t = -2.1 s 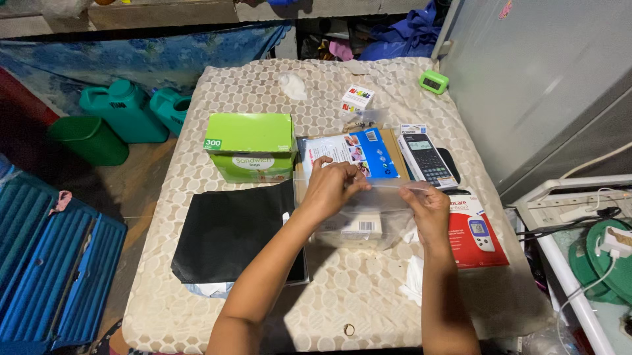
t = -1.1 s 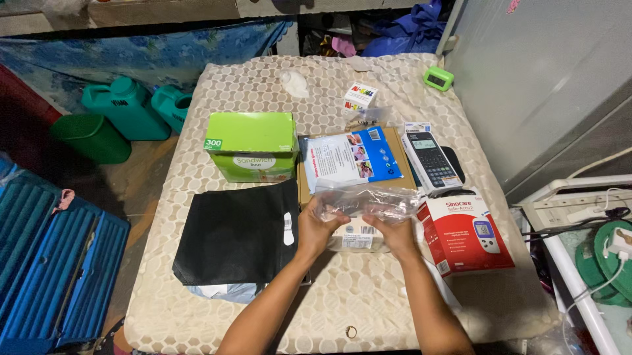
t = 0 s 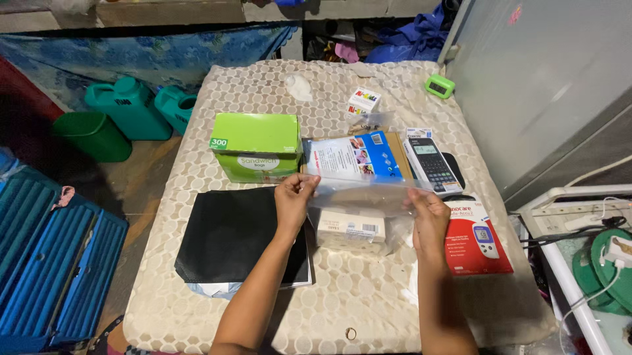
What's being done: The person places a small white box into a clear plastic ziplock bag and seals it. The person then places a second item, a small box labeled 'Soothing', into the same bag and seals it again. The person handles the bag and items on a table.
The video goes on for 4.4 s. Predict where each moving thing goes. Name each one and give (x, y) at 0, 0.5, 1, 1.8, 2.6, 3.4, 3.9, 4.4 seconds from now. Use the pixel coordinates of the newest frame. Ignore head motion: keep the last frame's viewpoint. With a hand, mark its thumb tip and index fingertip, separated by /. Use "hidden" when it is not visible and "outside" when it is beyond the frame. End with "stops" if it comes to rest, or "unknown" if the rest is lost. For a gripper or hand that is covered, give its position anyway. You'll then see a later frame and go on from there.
left hand: (317, 179)/(317, 182) (315, 180)/(313, 186) (339, 183)/(326, 164) (392, 198)/(386, 192) (381, 201)/(376, 196) (369, 194)/(366, 192) (357, 193)/(352, 189) (344, 188)/(340, 187)

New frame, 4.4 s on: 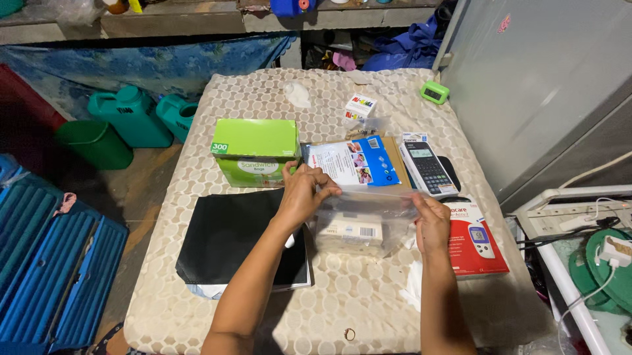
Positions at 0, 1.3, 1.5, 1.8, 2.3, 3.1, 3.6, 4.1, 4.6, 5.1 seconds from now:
clear ziplock bag containing a small white box: (361, 222) (355, 224) (348, 226) (347, 230) (349, 238) (358, 235) (357, 231) (357, 229) (350, 234) (351, 235)
left hand: (339, 192)/(336, 190) (341, 217)/(338, 202) (336, 213)/(333, 198) (325, 216)/(312, 188) (333, 256)/(329, 226) (342, 215)/(338, 210) (355, 200)/(359, 193) (346, 201)/(350, 200) (351, 212)/(354, 209) (354, 219)/(353, 213)
right hand: (417, 196)/(408, 194) (376, 210)/(389, 192) (343, 236)/(349, 206) (340, 257)/(346, 216) (356, 261)/(354, 224) (402, 225)/(406, 200) (412, 228)/(426, 193) (426, 216)/(430, 205) (367, 217)/(359, 203) (365, 216)/(367, 212)

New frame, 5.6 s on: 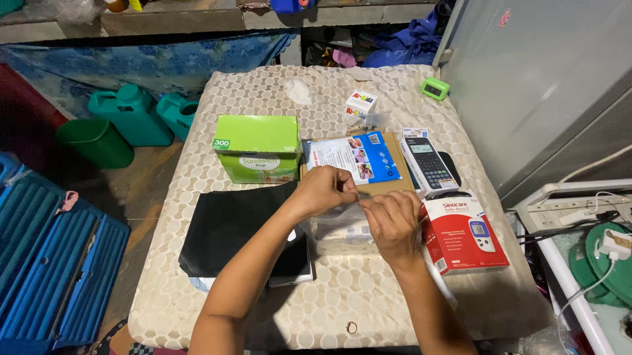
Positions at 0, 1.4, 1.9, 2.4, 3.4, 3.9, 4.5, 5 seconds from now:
clear ziplock bag containing a small white box: (349, 225) (348, 218) (346, 214) (350, 217) (358, 219) (358, 219) (366, 217) (353, 218)
left hand: (353, 199)/(349, 197) (335, 187)/(347, 172) (316, 168)/(345, 155) (325, 195)/(331, 172) (308, 199)/(309, 189) (303, 188)/(305, 174) (358, 213)/(369, 165) (341, 227)/(324, 192)
right hand: (364, 205)/(364, 202) (355, 240)/(352, 223) (359, 261)/(353, 256) (386, 238)/(368, 226) (423, 203)/(424, 193) (424, 200)/(426, 188) (377, 234)/(396, 191) (370, 227)/(373, 206)

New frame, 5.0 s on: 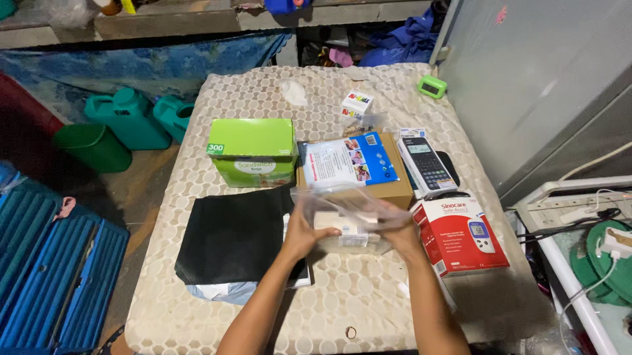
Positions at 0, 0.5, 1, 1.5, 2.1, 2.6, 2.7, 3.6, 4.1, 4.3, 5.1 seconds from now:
left hand: (339, 230)/(321, 194) (335, 218)/(331, 214) (311, 194)/(314, 193) (301, 186)/(306, 185) (301, 186)/(305, 187) (300, 188)/(302, 192) (300, 189)/(302, 193) (389, 201)/(376, 192) (394, 202)/(382, 191) (400, 200)/(389, 192) (401, 202)/(389, 193)
right hand: (369, 228)/(372, 207) (376, 212)/(374, 209) (401, 196)/(399, 194) (411, 191)/(411, 186) (411, 190)/(410, 189) (411, 190)/(410, 188) (410, 191)/(410, 188) (405, 194)/(403, 192) (407, 193)/(405, 193) (408, 193)/(404, 191) (419, 192)/(408, 190)

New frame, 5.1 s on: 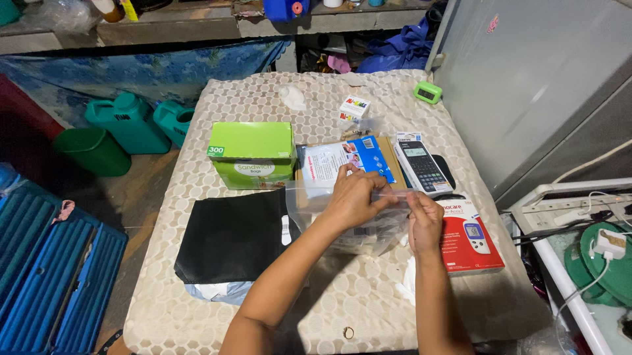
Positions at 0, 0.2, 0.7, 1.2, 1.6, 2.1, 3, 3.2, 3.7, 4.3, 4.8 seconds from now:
left hand: (394, 203)/(383, 196) (395, 200)/(386, 195) (381, 203)/(371, 195) (381, 203)/(371, 197) (368, 199)/(359, 195) (364, 200)/(356, 191) (356, 198)/(350, 194) (356, 199)/(350, 192) (349, 197)/(343, 192) (344, 201)/(339, 190) (342, 198)/(335, 194)
right hand: (412, 195)/(402, 193) (411, 194)/(401, 193) (404, 197)/(401, 193) (398, 199)/(399, 194) (394, 202)/(399, 193) (397, 200)/(401, 195) (365, 199)/(369, 196) (363, 200)/(368, 195) (364, 198)/(367, 195) (364, 198)/(368, 194) (355, 199)/(358, 195)

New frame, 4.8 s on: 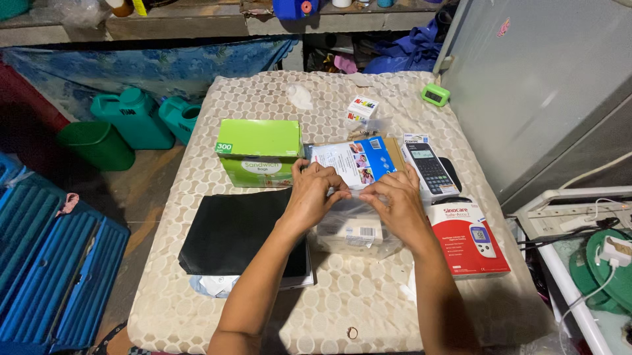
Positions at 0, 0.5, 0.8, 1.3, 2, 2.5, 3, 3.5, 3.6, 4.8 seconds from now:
left hand: (350, 197)/(343, 193) (352, 200)/(345, 192) (344, 196)/(339, 192) (343, 200)/(339, 191) (349, 200)/(346, 194) (342, 200)/(336, 196) (329, 198)/(320, 193) (320, 198)/(315, 195) (319, 198)/(314, 195) (320, 207)/(316, 191)
right hand: (363, 199)/(367, 195) (358, 199)/(361, 194) (359, 195)/(363, 194) (359, 200)/(361, 194) (355, 198)/(360, 194) (358, 199)/(362, 195) (359, 200)/(361, 196) (360, 202)/(365, 199) (360, 202)/(364, 199) (399, 205)/(407, 191)

